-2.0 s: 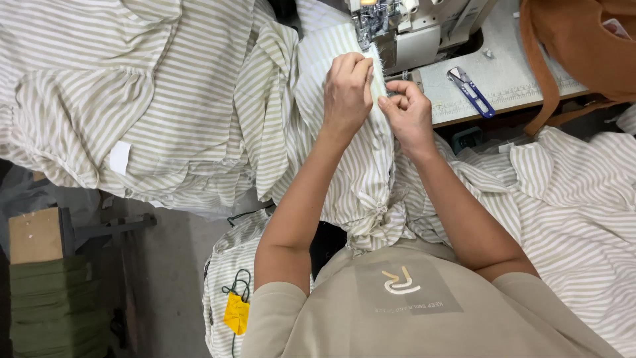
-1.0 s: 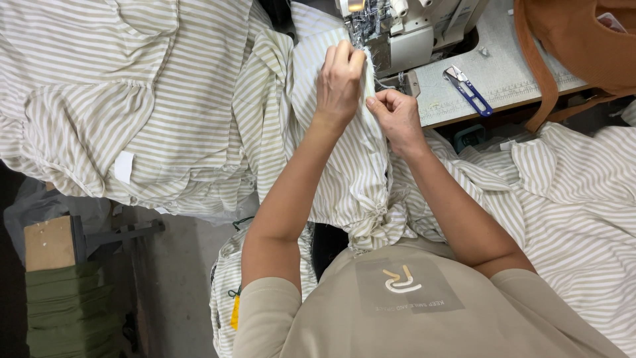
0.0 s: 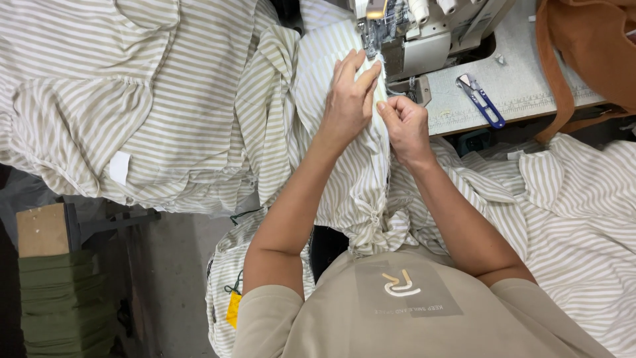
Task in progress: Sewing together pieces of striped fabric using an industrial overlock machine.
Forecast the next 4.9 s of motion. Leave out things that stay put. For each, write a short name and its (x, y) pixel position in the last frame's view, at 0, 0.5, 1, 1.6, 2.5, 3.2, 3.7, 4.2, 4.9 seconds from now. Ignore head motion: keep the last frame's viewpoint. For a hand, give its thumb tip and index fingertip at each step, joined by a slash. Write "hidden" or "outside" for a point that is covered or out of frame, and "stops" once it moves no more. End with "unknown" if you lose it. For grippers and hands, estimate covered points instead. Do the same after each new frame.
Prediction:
beige and white striped garment: (356, 154) (354, 159) (358, 162) (359, 159) (345, 132) (346, 139) (346, 140) (351, 144) (360, 140)
left hand: (372, 83)/(378, 65) (367, 90)/(376, 70) (362, 95)/(377, 72) (367, 108)/(378, 76) (350, 150)/(352, 139) (388, 167)/(393, 157) (388, 179)/(391, 170) (336, 147)/(335, 142) (362, 112)/(363, 104)
right hand: (380, 103)/(382, 115) (379, 85)/(380, 97) (387, 108)/(391, 100) (384, 104)/(380, 110) (393, 118)/(395, 112) (385, 95)/(387, 96) (385, 97)/(387, 94) (390, 94)/(387, 95) (390, 97)/(389, 103)

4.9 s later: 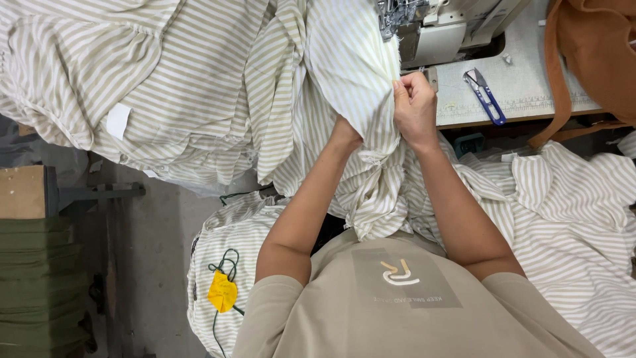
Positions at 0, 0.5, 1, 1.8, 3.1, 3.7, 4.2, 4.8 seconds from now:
beige and white striped garment: (363, 119) (362, 115) (359, 119) (366, 130) (359, 116) (360, 120) (357, 120) (349, 115)
left hand: (367, 92)/(369, 84) (371, 90)/(374, 85) (349, 74)/(345, 70) (382, 74)/(387, 61) (377, 41)/(377, 38) (359, 139)/(358, 139) (362, 133)/(360, 137) (382, 142)/(385, 142)
right hand: (398, 78)/(395, 84) (399, 79)/(396, 85) (398, 80)/(393, 86) (390, 82)/(386, 75) (392, 66)/(388, 74) (393, 137)/(395, 137) (382, 142)/(382, 138) (384, 78)/(385, 84)

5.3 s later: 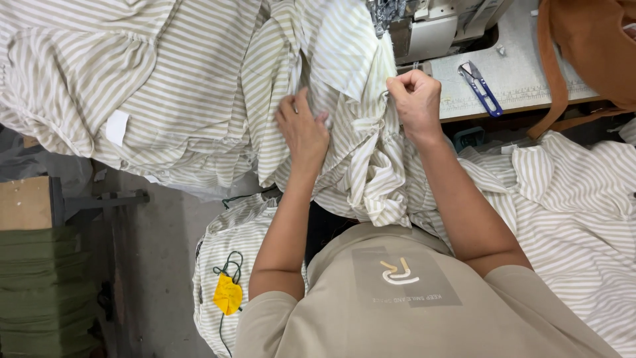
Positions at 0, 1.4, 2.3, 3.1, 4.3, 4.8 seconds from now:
left hand: (323, 114)/(306, 91) (373, 55)/(371, 50) (315, 101)/(312, 100) (306, 84)/(305, 83) (343, 76)/(347, 81) (338, 55)/(324, 35)
right hand: (390, 81)/(389, 88) (385, 66)/(390, 60) (391, 88)/(391, 97) (380, 82)/(379, 80) (384, 62)/(386, 69) (394, 85)/(389, 91)

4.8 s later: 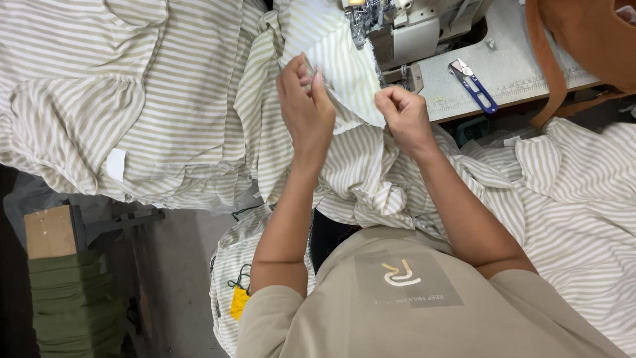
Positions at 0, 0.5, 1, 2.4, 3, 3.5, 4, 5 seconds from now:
beige and white striped garment: (348, 124) (336, 111) (333, 109) (328, 95) (327, 106) (326, 106) (337, 115) (345, 114)
left hand: (317, 76)/(301, 58) (362, 131)/(361, 130) (353, 117)/(352, 117) (362, 116)/(362, 111) (363, 116)/(367, 118) (365, 117)/(369, 116) (304, 84)/(311, 80) (331, 72)/(329, 68)
right hand: (378, 97)/(374, 103) (371, 115)/(371, 109) (369, 112)/(370, 109) (354, 103)/(350, 100) (368, 78)/(369, 80) (367, 79)/(365, 86) (368, 79)/(367, 88) (369, 82)/(372, 92)

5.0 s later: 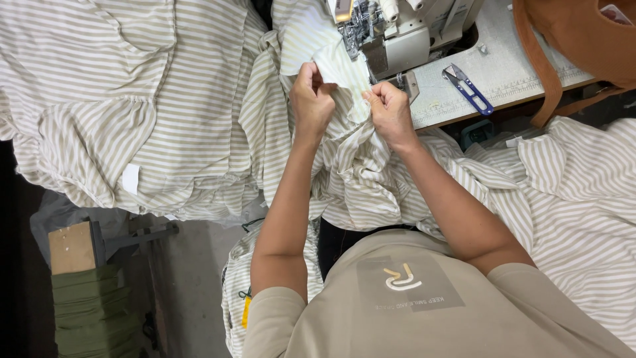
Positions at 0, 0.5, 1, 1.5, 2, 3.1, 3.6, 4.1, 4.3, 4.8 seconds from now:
beige and white striped garment: (343, 124) (347, 132) (353, 139) (354, 133) (346, 131) (330, 117) (316, 121) (333, 125) (350, 142) (353, 136)
left hand: (327, 86)/(325, 82) (321, 83)/(316, 68) (356, 101)/(362, 82) (350, 90)/(357, 74) (351, 76)/(353, 67) (293, 133)/(250, 127) (220, 90)/(207, 85) (274, 72)/(267, 49) (340, 99)/(346, 78) (345, 78)/(339, 77)
right hand: (365, 93)/(369, 103) (366, 90)/(365, 96) (369, 91)/(365, 94) (366, 88)/(366, 88) (364, 78)/(368, 77) (360, 70)/(366, 73) (350, 153)/(358, 155) (390, 150)/(392, 144) (381, 117)/(383, 119) (360, 92)/(362, 91)

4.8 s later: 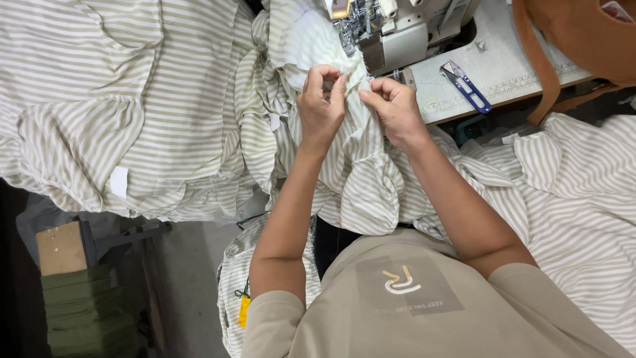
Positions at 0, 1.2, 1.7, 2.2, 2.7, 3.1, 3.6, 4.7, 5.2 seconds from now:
left hand: (342, 75)/(336, 74) (353, 85)/(354, 84) (356, 81)/(356, 81) (363, 78)/(363, 80) (356, 72)/(359, 73) (356, 69)/(358, 70) (355, 67)/(356, 73) (357, 73)/(357, 72) (359, 72)/(354, 59)
right hand: (357, 88)/(359, 87) (367, 94)/(365, 86) (366, 95)/(363, 91) (369, 100)/(363, 95) (367, 87)/(363, 91) (359, 91)/(362, 96) (366, 91)/(365, 65) (363, 89)/(382, 106) (362, 92)/(370, 108)

